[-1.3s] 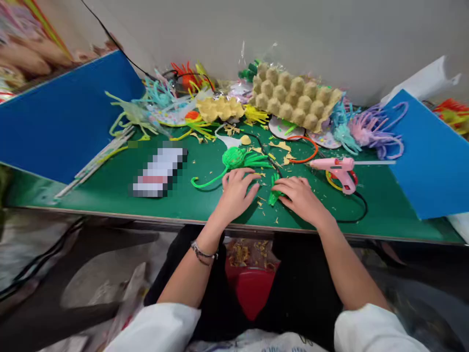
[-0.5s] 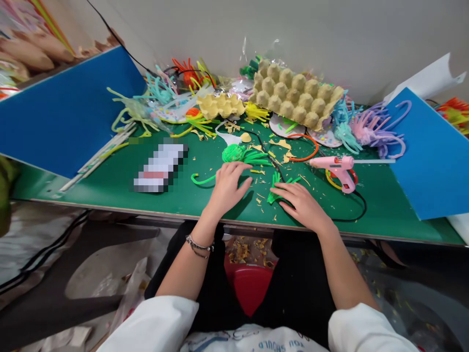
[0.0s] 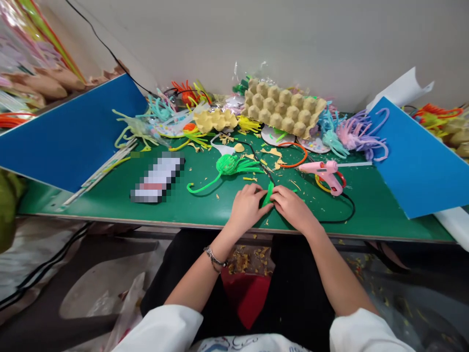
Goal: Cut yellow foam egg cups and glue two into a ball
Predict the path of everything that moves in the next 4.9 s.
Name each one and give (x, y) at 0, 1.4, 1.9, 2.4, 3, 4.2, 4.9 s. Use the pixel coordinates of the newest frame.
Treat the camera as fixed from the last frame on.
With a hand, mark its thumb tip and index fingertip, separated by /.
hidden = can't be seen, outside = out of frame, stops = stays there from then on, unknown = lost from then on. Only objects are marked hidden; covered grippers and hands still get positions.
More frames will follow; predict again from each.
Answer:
green pipe-cleaner ball with hook and legs: (227, 165) (227, 165) (227, 165) (223, 155) (243, 174) (261, 201) (258, 204)
bunch of green pipe cleaners: (269, 193) (258, 174) (273, 173) (282, 171) (275, 171) (285, 177) (259, 178)
left hand: (270, 203)/(268, 194) (258, 185)/(251, 203) (250, 179)/(254, 179) (231, 161)/(224, 148) (238, 166)/(244, 168) (259, 201)/(264, 190) (255, 201)/(261, 192)
right hand: (274, 200)/(269, 204) (252, 180)/(260, 194) (272, 172)/(273, 182) (276, 175)/(280, 176) (268, 179)/(274, 176) (271, 184)/(270, 183) (270, 191)/(273, 192)

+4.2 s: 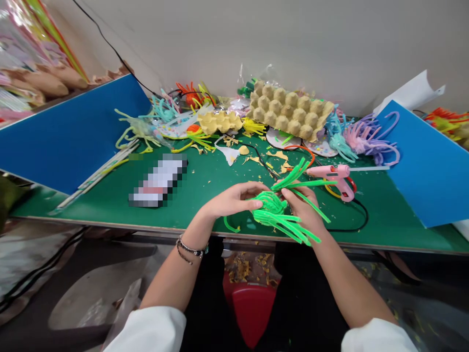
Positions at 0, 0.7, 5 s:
green pipe-cleaner ball with hook and legs: (269, 207) (267, 211) (280, 187)
bunch of green pipe cleaners: (295, 181) (268, 182) (318, 190)
right hand: (279, 189)/(278, 187) (280, 197)/(281, 197) (289, 189)/(279, 180)

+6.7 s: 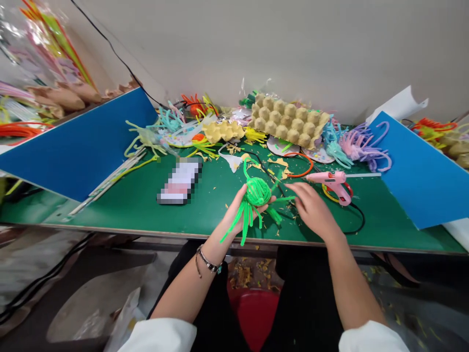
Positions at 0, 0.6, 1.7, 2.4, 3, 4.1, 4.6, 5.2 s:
green pipe-cleaner ball with hook and legs: (257, 192) (232, 184) (252, 193) (252, 194) (252, 196) (254, 195) (251, 191) (244, 188)
pink hot glue gun: (333, 182) (329, 179) (320, 182) (322, 183) (322, 182) (323, 187) (331, 193) (334, 182)
left hand: (247, 185)/(262, 182) (221, 172)/(239, 176) (241, 185)/(250, 190) (241, 183)/(254, 180) (241, 186)/(250, 188) (243, 190)/(254, 191) (242, 184)/(251, 185) (234, 179)/(251, 178)
right hand: (298, 199)/(283, 188) (329, 189)/(331, 185) (315, 192)/(319, 178) (308, 193)/(321, 179) (318, 192)/(321, 174) (319, 197)/(323, 179) (320, 198)/(335, 182) (331, 192)/(338, 181)

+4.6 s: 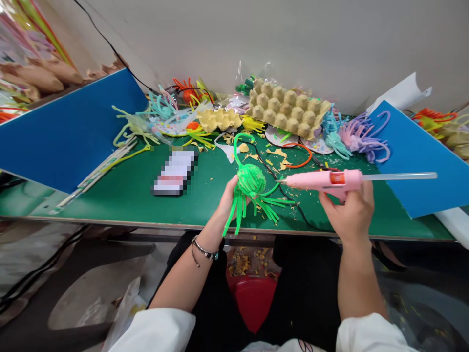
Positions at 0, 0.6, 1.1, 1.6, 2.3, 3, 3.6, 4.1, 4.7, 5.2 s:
green pipe-cleaner ball with hook and legs: (250, 181) (242, 178) (241, 176) (233, 172) (239, 171) (254, 179) (234, 173) (243, 176) (257, 182) (275, 196)
bunch of green pipe cleaners: (269, 205) (269, 205) (269, 205) (269, 205) (277, 188) (279, 189) (275, 186) (282, 182) (306, 177) (310, 185)
pink hot glue gun: (331, 182) (334, 172) (323, 175) (326, 177) stops
left hand: (240, 173)/(250, 175) (232, 168)/(249, 168) (229, 163)/(250, 161) (221, 163)/(237, 163) (233, 164)/(241, 168) (245, 172)/(261, 178) (221, 171)/(246, 163) (232, 172)/(248, 164) (246, 176)/(262, 178) (268, 188)/(279, 199)
right hand: (320, 187)/(335, 171) (330, 182)/(337, 171) (320, 185)/(324, 180) (289, 203)/(288, 197) (276, 196)/(275, 195) (272, 193)/(268, 194) (274, 209)/(268, 181) (280, 192)/(278, 186) (293, 179)/(292, 180) (290, 181)/(286, 180)

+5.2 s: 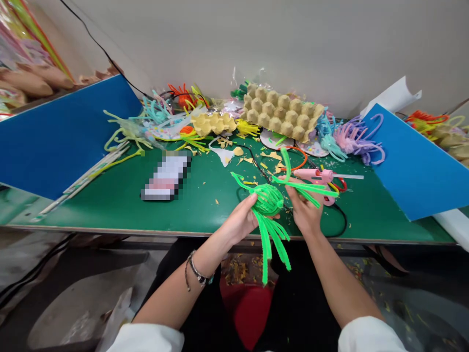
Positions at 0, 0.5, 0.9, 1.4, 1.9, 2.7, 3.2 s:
green pipe-cleaner ball with hook and legs: (267, 199) (267, 200) (267, 201) (268, 201) (266, 199) (246, 180) (273, 174)
bunch of green pipe cleaners: (298, 187) (292, 188) (294, 187) (296, 186) (293, 190) (260, 159) (297, 165)
left hand: (261, 192)/(272, 203) (259, 191)/(271, 201) (260, 191)/(270, 200) (261, 191)/(271, 200) (260, 189)/(271, 198) (236, 178)/(252, 176) (175, 171)/(191, 179)
right hand: (283, 184)/(280, 183) (283, 186)/(272, 189) (287, 185)/(276, 183) (289, 186)/(280, 182) (285, 189)/(274, 187) (274, 208)/(255, 177) (267, 188)/(267, 174)

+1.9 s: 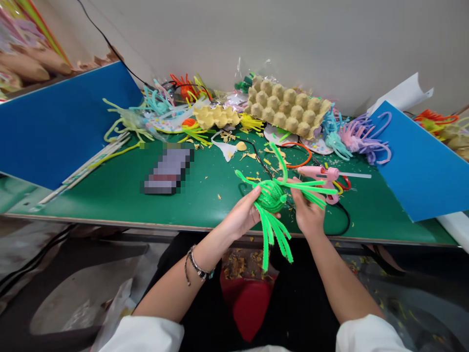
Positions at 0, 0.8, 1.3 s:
green pipe-cleaner ball with hook and legs: (270, 196) (250, 176) (278, 170)
bunch of green pipe cleaners: (299, 187) (267, 155) (304, 162)
left hand: (264, 185)/(275, 195) (239, 173)/(256, 172) (178, 164)/(193, 173)
right hand: (290, 186)/(279, 183) (279, 204)/(260, 173) (272, 185)/(272, 170)

